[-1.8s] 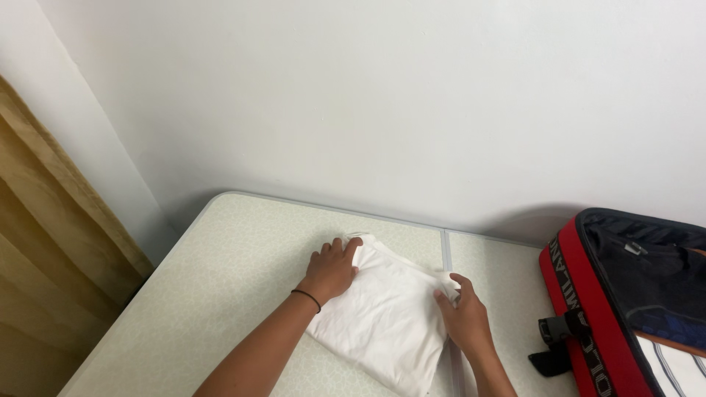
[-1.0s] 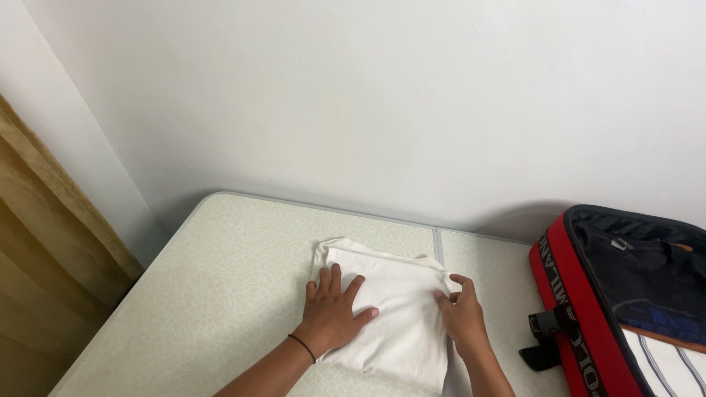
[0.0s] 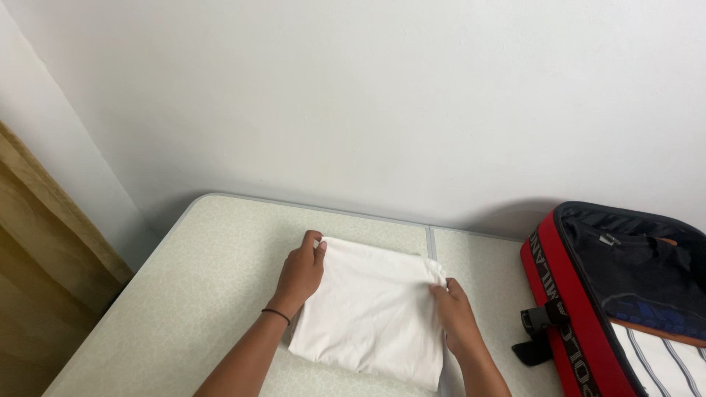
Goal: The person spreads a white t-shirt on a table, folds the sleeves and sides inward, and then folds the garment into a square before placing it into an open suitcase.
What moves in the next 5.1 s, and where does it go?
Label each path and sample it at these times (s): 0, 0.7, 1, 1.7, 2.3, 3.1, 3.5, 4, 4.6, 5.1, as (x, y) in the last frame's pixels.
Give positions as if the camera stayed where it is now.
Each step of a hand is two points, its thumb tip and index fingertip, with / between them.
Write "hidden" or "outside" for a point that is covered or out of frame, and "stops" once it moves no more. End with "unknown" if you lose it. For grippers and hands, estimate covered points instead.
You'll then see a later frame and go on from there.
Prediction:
left hand: (323, 245)/(320, 244) (325, 272)/(314, 276) (324, 271)/(313, 267) (330, 270)/(318, 292) (325, 268)/(316, 263) (327, 270)/(318, 262) (332, 272)/(323, 267) (323, 271)/(316, 268) (335, 284)/(319, 257) (363, 318)/(354, 281)
right hand: (432, 287)/(443, 284) (426, 295)/(441, 294) (420, 297)/(434, 296) (423, 291)/(436, 293) (427, 286)/(439, 279) (430, 294)/(438, 306) (433, 291)/(437, 307) (433, 293)/(440, 301) (427, 299)/(440, 297) (385, 307)/(402, 280)

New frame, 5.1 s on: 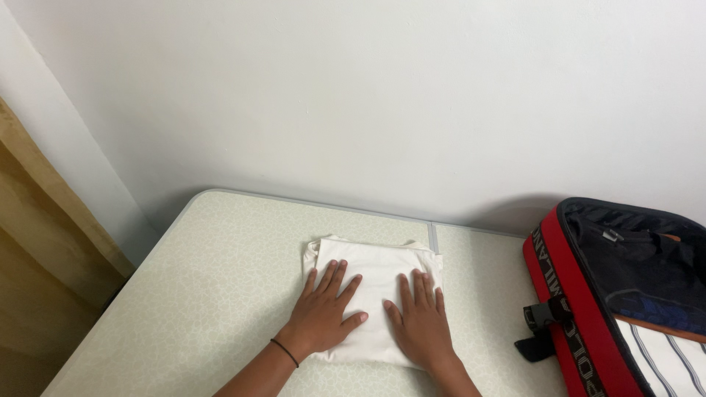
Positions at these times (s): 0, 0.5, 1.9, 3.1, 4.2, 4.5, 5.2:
white t-shirt with black lettering: (374, 300) (375, 300) (373, 299) (373, 296) (370, 288) (373, 282) (375, 280)
left hand: (366, 314)/(357, 278) (361, 328)/(344, 272) (361, 326)/(343, 273) (331, 360)/(325, 287) (344, 347)/(326, 282) (314, 288)/(308, 267) (258, 262)/(258, 256)
right hand: (388, 303)/(406, 276) (408, 294)/(430, 268) (394, 296)/(411, 273) (388, 302)/(405, 274) (384, 306)/(402, 271) (390, 302)/(404, 267) (322, 286)/(318, 255)

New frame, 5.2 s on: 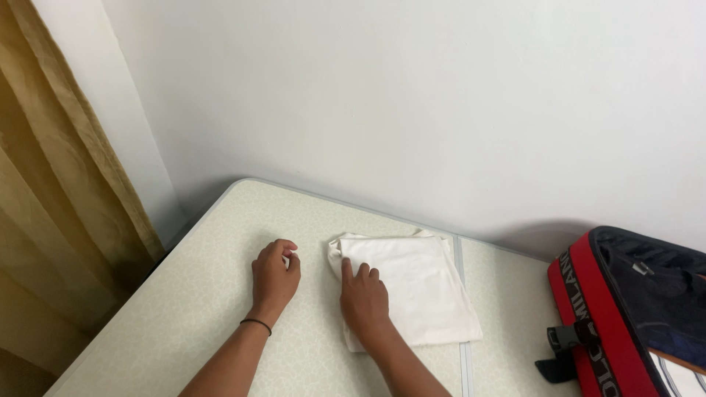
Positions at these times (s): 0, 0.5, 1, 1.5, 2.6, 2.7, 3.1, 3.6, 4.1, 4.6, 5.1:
white t-shirt with black lettering: (404, 288) (418, 284) (412, 266) (390, 305) (394, 306) (394, 306) (395, 306) (392, 308) (392, 293) stops
left hand: (293, 255)/(293, 250) (297, 257)/(297, 251) (327, 253)/(324, 241) (324, 259)/(317, 237) (342, 251)/(335, 232) (340, 252)/(332, 233) (339, 256)/(329, 235) (341, 264)/(323, 258) (346, 267)/(334, 271) (341, 294)/(328, 293) (336, 293)/(326, 294)
right hand: (351, 287)/(350, 256) (377, 272)/(354, 244) (438, 246)/(422, 194) (450, 291)/(445, 258) (452, 263)/(450, 262) (453, 262)/(452, 260) (453, 259)/(465, 259) (443, 303)/(452, 316) (443, 295)/(458, 296) (441, 322)/(451, 328) (446, 321)/(457, 329)

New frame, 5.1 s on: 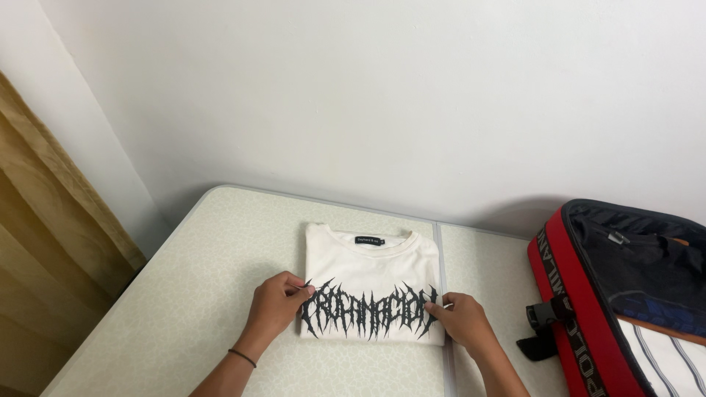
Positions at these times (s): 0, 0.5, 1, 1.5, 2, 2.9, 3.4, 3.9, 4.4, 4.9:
left hand: (312, 289)/(304, 291) (317, 293)/(308, 298) (315, 299)/(304, 298) (317, 261)/(306, 269) (321, 231)/(315, 241) (315, 227)/(317, 237) (318, 225)/(320, 237) (308, 223)/(318, 225) (316, 233)/(304, 237) (308, 222)/(316, 230)
right hand: (425, 306)/(437, 313) (427, 308)/(437, 315) (427, 307)/(438, 317) (424, 278)/(430, 291) (421, 246)/(427, 256) (419, 239)/(416, 245) (419, 238)/(423, 250) (426, 234)/(408, 240) (419, 240)/(427, 250) (426, 235)/(416, 239)

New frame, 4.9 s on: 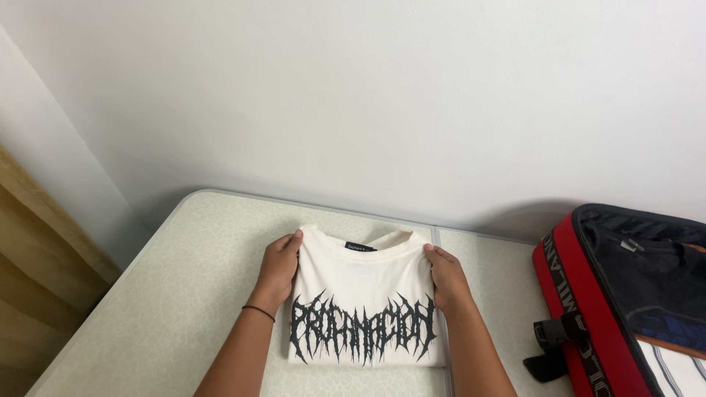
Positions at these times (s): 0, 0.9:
left hand: (300, 234)/(309, 242) (314, 252)/(293, 235)
right hand: (429, 246)/(418, 250) (426, 257)/(437, 252)

